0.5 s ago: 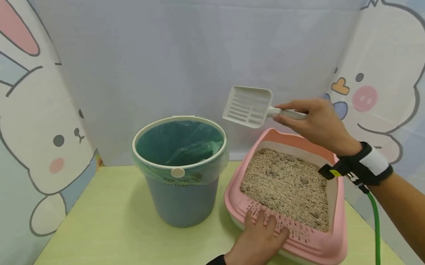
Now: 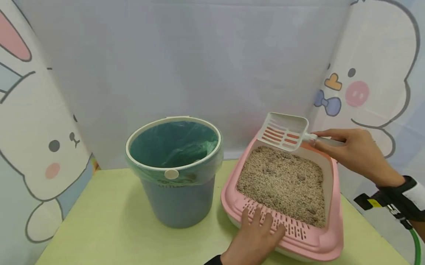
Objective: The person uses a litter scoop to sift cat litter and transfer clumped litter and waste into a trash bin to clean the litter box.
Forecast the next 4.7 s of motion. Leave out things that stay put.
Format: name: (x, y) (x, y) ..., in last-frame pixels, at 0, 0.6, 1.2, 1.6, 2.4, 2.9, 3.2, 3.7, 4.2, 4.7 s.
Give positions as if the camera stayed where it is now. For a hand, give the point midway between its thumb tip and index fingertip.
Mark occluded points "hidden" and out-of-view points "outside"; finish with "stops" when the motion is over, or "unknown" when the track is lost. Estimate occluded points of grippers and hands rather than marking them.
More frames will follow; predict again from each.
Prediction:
white slotted litter scoop: (288, 133) (303, 184) (306, 202) (301, 202) (295, 199) (288, 195) (280, 193) (266, 189) (256, 184) (259, 175)
right hand: (318, 143) (325, 185) (323, 200) (317, 200) (309, 197) (303, 193) (293, 192) (278, 189) (269, 183) (276, 177)

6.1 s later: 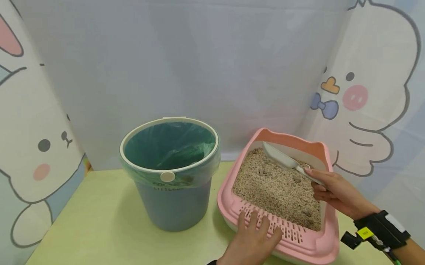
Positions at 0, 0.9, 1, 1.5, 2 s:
white slotted litter scoop: (284, 158) (288, 164) (288, 164) (279, 164) (248, 125)
right hand: (313, 176) (312, 174) (312, 174) (307, 171) (282, 134)

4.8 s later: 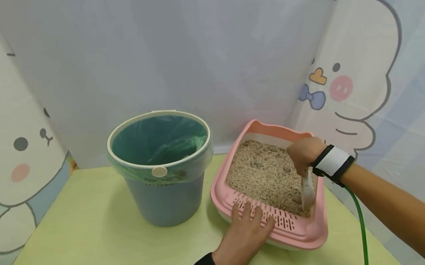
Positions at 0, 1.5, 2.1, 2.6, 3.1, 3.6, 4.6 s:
white slotted litter scoop: hidden (285, 185) (282, 181) (278, 178) (270, 173) (261, 169) (248, 156)

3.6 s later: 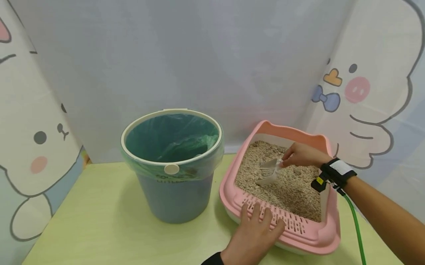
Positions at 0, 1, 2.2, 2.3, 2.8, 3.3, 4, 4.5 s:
white slotted litter scoop: (271, 170) (257, 157) (277, 151) (281, 148) (292, 141) (284, 152) (285, 152) (263, 127)
right hand: (282, 164) (274, 155) (302, 159) (306, 160) (317, 158) (311, 162) (314, 162) (297, 138)

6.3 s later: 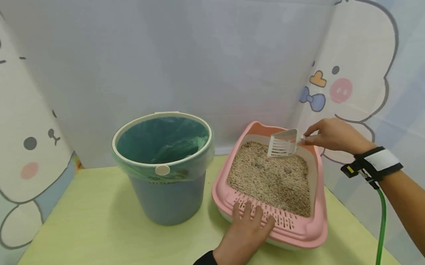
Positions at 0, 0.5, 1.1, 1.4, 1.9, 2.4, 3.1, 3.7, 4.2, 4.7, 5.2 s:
white slotted litter scoop: hidden (305, 166) (300, 170) (299, 170) (285, 165) (268, 160) (253, 155) (253, 151) (261, 149) (272, 144) (272, 143)

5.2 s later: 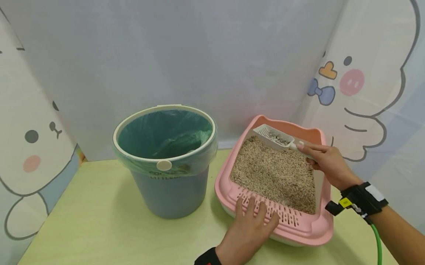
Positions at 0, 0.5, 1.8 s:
white slotted litter scoop: (278, 138) (282, 141) (224, 102)
right hand: (302, 149) (305, 150) (261, 109)

